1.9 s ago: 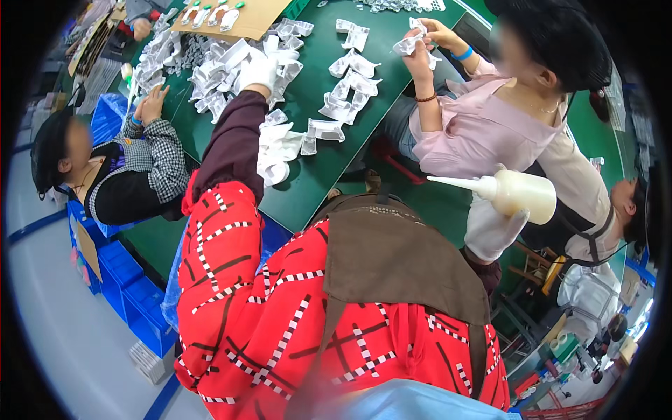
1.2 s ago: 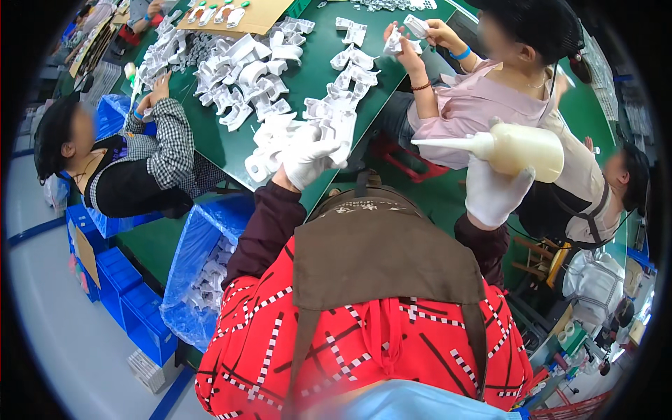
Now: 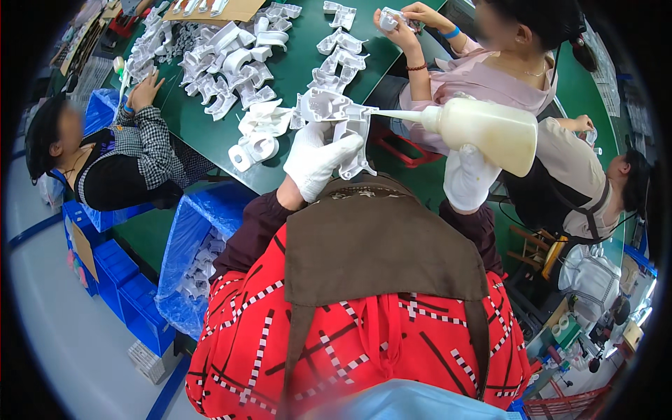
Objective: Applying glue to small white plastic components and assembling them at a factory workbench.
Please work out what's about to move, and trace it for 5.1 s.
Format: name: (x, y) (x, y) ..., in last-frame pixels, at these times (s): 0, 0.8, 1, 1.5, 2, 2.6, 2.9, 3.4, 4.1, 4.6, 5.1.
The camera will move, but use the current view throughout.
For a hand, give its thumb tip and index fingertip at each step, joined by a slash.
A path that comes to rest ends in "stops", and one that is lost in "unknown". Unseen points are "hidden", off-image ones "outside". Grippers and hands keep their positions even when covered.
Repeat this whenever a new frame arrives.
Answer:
glue squeeze bottle: (483, 132) (483, 131) (479, 129) (476, 132) (483, 136) (471, 143) (469, 147) (453, 139) (544, 164) (557, 159) (532, 123)
white plastic half shell: (342, 118) (342, 120) (347, 123) (343, 123) (323, 112) (317, 107) (310, 104) (316, 103) (367, 26) (381, 18) (380, 18)
left hand: (356, 138)/(355, 126) (359, 144)/(358, 135) (367, 149)/(364, 138) (365, 147)/(365, 136) (343, 126)/(345, 119) (337, 122)/(338, 111) (332, 118)/(332, 110) (338, 119)/(336, 111) (373, 34)/(371, 37) (371, 35)/(366, 30) (252, 90)/(249, 88)
right hand: (464, 144)/(479, 109) (471, 149)/(491, 110) (463, 148)/(486, 106) (457, 152)/(475, 111) (477, 162)/(485, 114) (446, 163)/(469, 115) (452, 171)/(464, 120) (445, 157)/(439, 113) (550, 183)/(546, 147) (565, 173)/(558, 144) (548, 149)/(533, 105)

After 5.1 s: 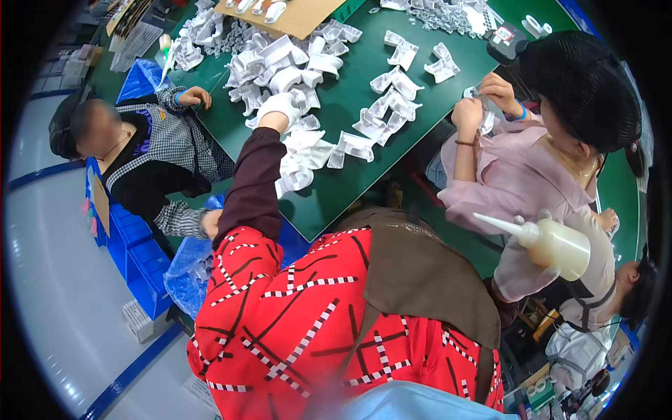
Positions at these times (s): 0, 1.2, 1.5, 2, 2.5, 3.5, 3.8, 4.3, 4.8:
glue squeeze bottle: (554, 246) (537, 271) (539, 252) (540, 266) (537, 275) (522, 262) (511, 261) (505, 265) (504, 263)
white plastic half shell: (301, 101) (294, 95) (282, 139) (371, 227) (361, 210) (369, 199) (375, 204) (374, 213) (372, 214)
left hand: (297, 113)/(294, 109) (283, 86)/(290, 79) (250, 115)/(267, 103) (363, 203)/(383, 220) (359, 194)/(370, 196) (378, 218)/(390, 200) (385, 224)/(390, 212) (387, 236)/(394, 218) (384, 235)/(392, 222)
right hand: (557, 278)/(563, 225) (538, 301)/(549, 246) (542, 281)/(545, 224) (539, 293)/(548, 239) (536, 302)/(549, 252) (514, 286)/(535, 235) (498, 281)/(526, 239) (487, 283)/(521, 243) (486, 281)/(519, 243)

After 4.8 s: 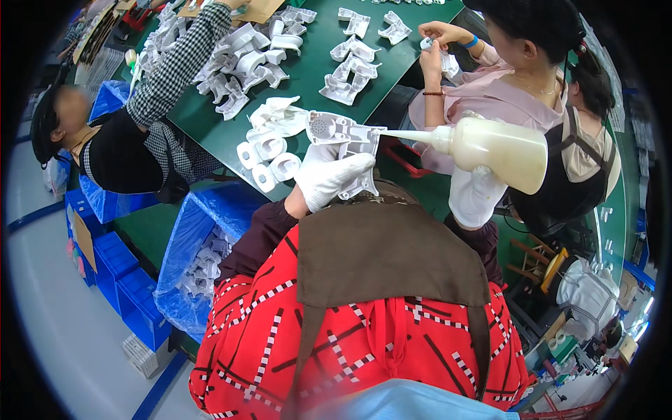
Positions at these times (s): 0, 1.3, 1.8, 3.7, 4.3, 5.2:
glue squeeze bottle: (495, 150) (486, 151) (497, 146) (549, 173) (587, 207) (580, 167)
white plastic half shell: (352, 141) (362, 133) (345, 118) (318, 79) (323, 34) (333, 30)
left hand: (368, 158)/(373, 147) (372, 151)/(374, 142) (351, 127)/(354, 125) (322, 90)/(326, 91) (323, 39)/(319, 41) (298, 49)/(298, 43)
right hand: (484, 168)/(502, 131) (464, 166)/(487, 126) (490, 169)/(495, 122) (555, 197)/(547, 153) (593, 224)/(593, 196) (591, 183)/(586, 150)

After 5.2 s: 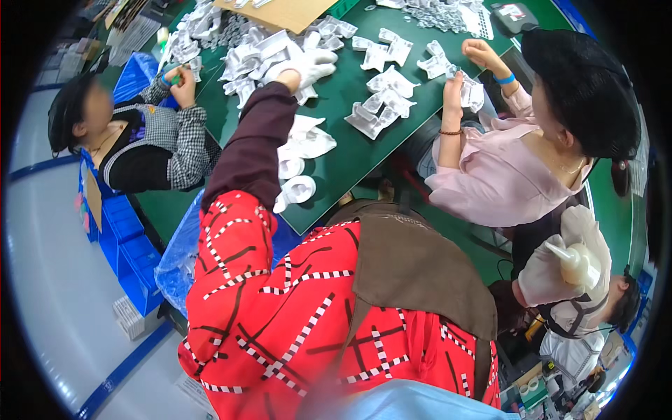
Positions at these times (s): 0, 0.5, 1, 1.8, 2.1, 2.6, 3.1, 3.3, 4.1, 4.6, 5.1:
glue squeeze bottle: (578, 266) (557, 267) (545, 319) (559, 261) (557, 260) (548, 269) (533, 268) (514, 269) (505, 264) (498, 264) (492, 270)
white plastic half shell: hidden hidden hidden (252, 95) (260, 105) (361, 237) (349, 187) (365, 200) (376, 217) (379, 215) (384, 216)
left hand: (330, 70)/(332, 62) (283, 108)/(278, 102) (283, 99)/(272, 84) (245, 82)/(245, 85) (246, 90)/(256, 85) (347, 232)/(363, 219) (347, 178)/(366, 187) (358, 192)/(383, 200) (368, 212)/(391, 211) (373, 215)/(390, 205) (380, 223)/(393, 209)
right hand: (581, 286)/(589, 249) (563, 302)/(569, 246) (539, 347)/(559, 304) (560, 291)/(569, 242) (557, 289)/(566, 242) (549, 298)/(557, 249) (530, 300)/(542, 246) (507, 290)/(528, 241) (487, 280)/(519, 241) (480, 279)/(518, 241) (463, 289)/(512, 247)

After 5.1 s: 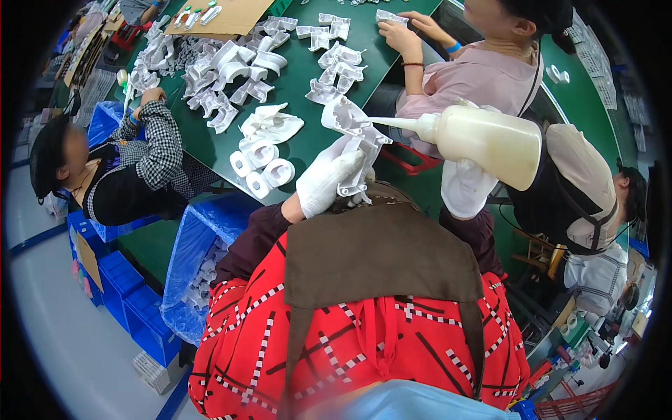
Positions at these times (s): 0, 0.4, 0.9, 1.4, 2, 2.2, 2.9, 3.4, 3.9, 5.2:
glue squeeze bottle: (485, 143) (480, 145) (486, 154) (464, 157) (463, 145) (492, 142) (490, 101) (435, 84) (481, 106) (577, 297)
white plastic half shell: (359, 136) (353, 139) (331, 124) (327, 122) (330, 120) (312, 138) (314, 118) stops
bunch of white miniature toilets: (261, 168) (261, 168) (261, 168) (261, 168) (261, 168) (261, 168) (261, 168) (264, 162) (264, 161) (512, 195)
left hand: (359, 152)/(370, 145) (355, 152)/(367, 148) (329, 133)/(349, 135) (325, 132)/(343, 134) (327, 129)/(341, 131) (315, 137)/(330, 143) (305, 162)/(293, 155) (263, 162)/(240, 148) (253, 159)/(249, 152) (508, 181)/(514, 177)
right hand: (465, 171)/(493, 117) (459, 168)/(491, 115) (493, 179)/(482, 119) (450, 189)/(466, 121) (453, 173)/(458, 121) (491, 167)/(491, 117) (500, 116)/(473, 85) (452, 100)/(418, 63) (488, 128)/(472, 86) (575, 317)/(585, 290)

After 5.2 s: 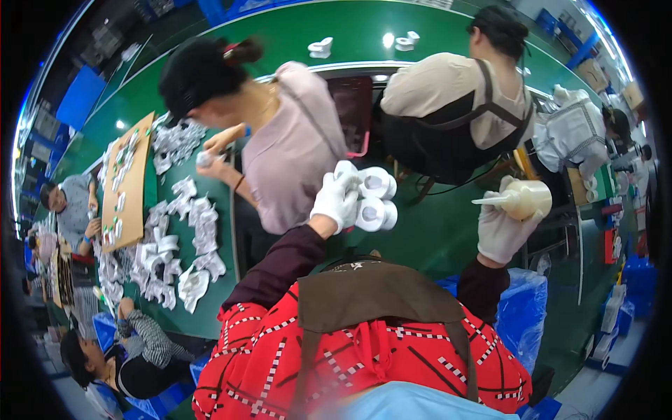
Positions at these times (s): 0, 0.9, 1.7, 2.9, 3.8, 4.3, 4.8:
glue squeeze bottle: (524, 199) (594, 227) (585, 209) (500, 124) (373, 84) (431, 146) (390, 155)
bunch of white miniature toilets: (368, 196) (366, 55) (367, 40) (367, 40) hidden hidden hidden
left hand: (352, 191)/(354, 181) (371, 52)/(360, 51) (366, 41)/(360, 36) (307, 265)/(301, 261) (190, 277)/(184, 277) (179, 235)/(177, 232) (156, 233)/(148, 232)
right hand: (544, 220)/(528, 181) (599, 230)/(597, 220) (592, 214)/(588, 205) (524, 137)/(505, 110) (401, 78)/(357, 59) (463, 170)/(423, 112) (420, 171)/(378, 128)

